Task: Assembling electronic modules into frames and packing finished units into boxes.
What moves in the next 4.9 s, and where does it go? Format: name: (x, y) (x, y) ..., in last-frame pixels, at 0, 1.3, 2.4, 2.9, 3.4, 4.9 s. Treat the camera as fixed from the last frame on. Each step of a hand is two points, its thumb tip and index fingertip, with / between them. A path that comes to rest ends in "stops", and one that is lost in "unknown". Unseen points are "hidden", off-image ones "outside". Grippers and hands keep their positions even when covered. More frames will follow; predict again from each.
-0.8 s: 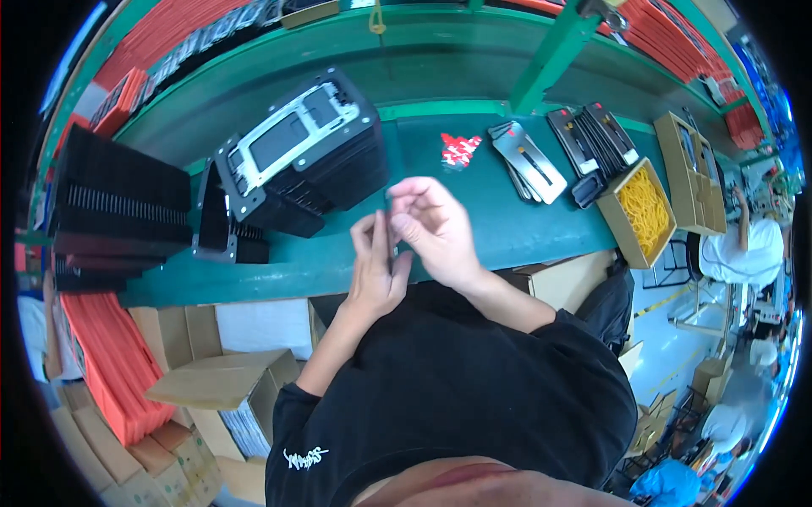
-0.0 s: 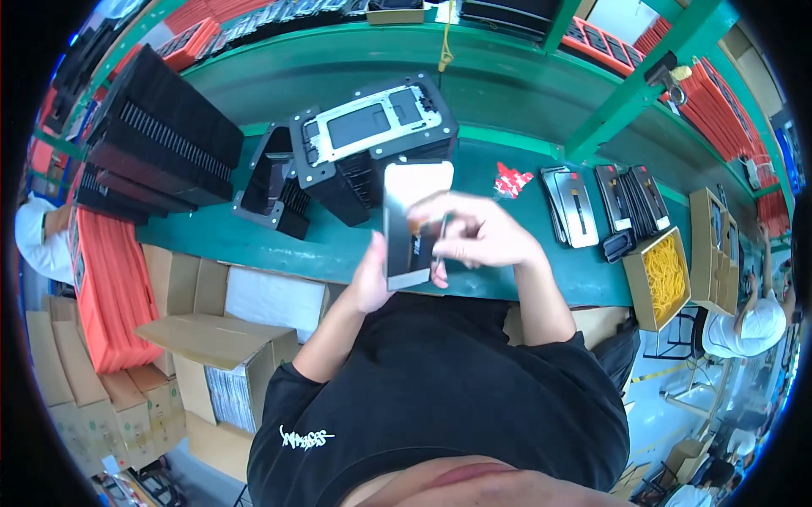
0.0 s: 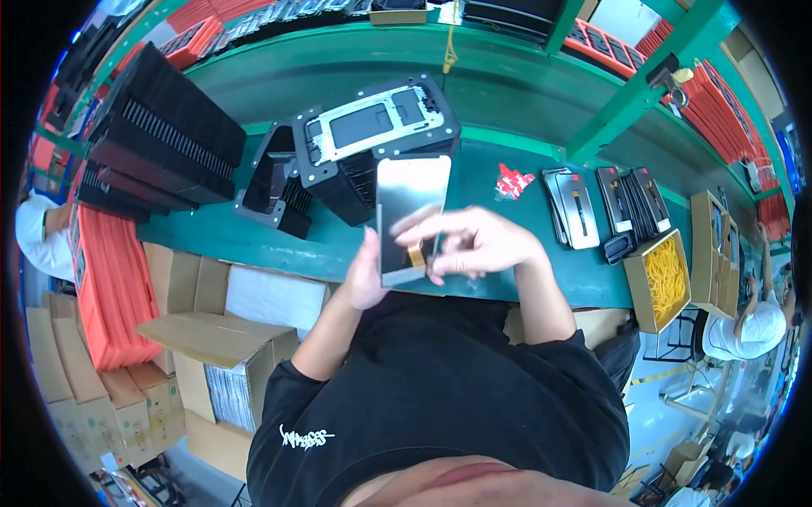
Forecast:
phone display panel: (411, 218) (392, 100) (382, 111) (377, 120) (378, 121) (268, 134)
black tray with silver phone frame: (374, 124) (374, 124) (374, 124) (371, 126) (372, 128) (265, 141)
small tool on yellow cord: (449, 58) (449, 58) (449, 58) (449, 58) (449, 58) (517, 140)
left hand: (357, 222)/(423, 214) (388, 128)/(364, 62) (379, 143)/(358, 71) (323, 156)/(317, 122) (330, 148)/(324, 118) (277, 153)/(248, 138)
right hand: (437, 270)/(407, 245) (456, 72)/(439, 73) (431, 101)/(434, 75) (438, 105)/(434, 74) (446, 115)/(437, 81) (501, 124)/(487, 101)

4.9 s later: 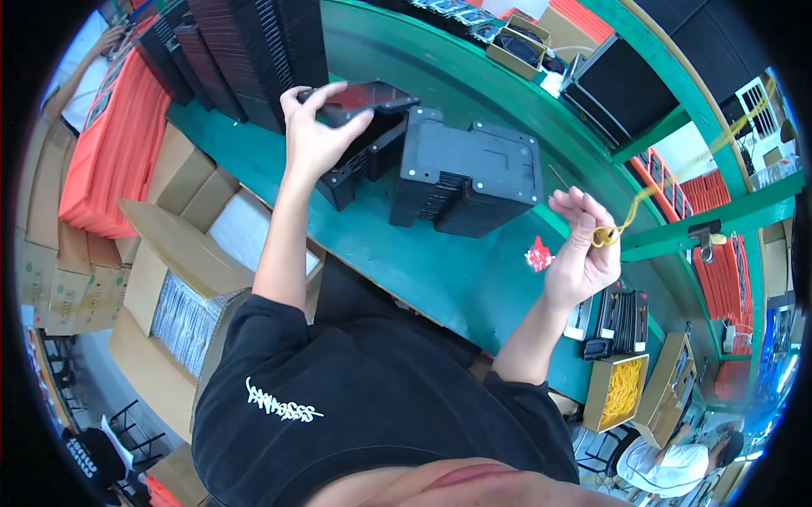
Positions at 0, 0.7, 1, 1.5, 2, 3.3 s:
phone display panel: (365, 96) (359, 126) stops
black tray with silver phone frame: (363, 101) (357, 132) stops
small tool on yellow cord: (604, 236) (627, 202) (556, 233) (628, 195) (616, 175) (588, 113)
left hand: (367, 119)/(347, 88) (345, 176)/(322, 126) (381, 190)/(370, 136) outside (166, 446)/(161, 429) (227, 361)/(212, 343)
right hand: (590, 215)/(587, 191) (614, 194)/(602, 174) (547, 225)/(530, 211) (624, 185)/(608, 174) (612, 166)/(601, 156) (587, 160)/(588, 152)

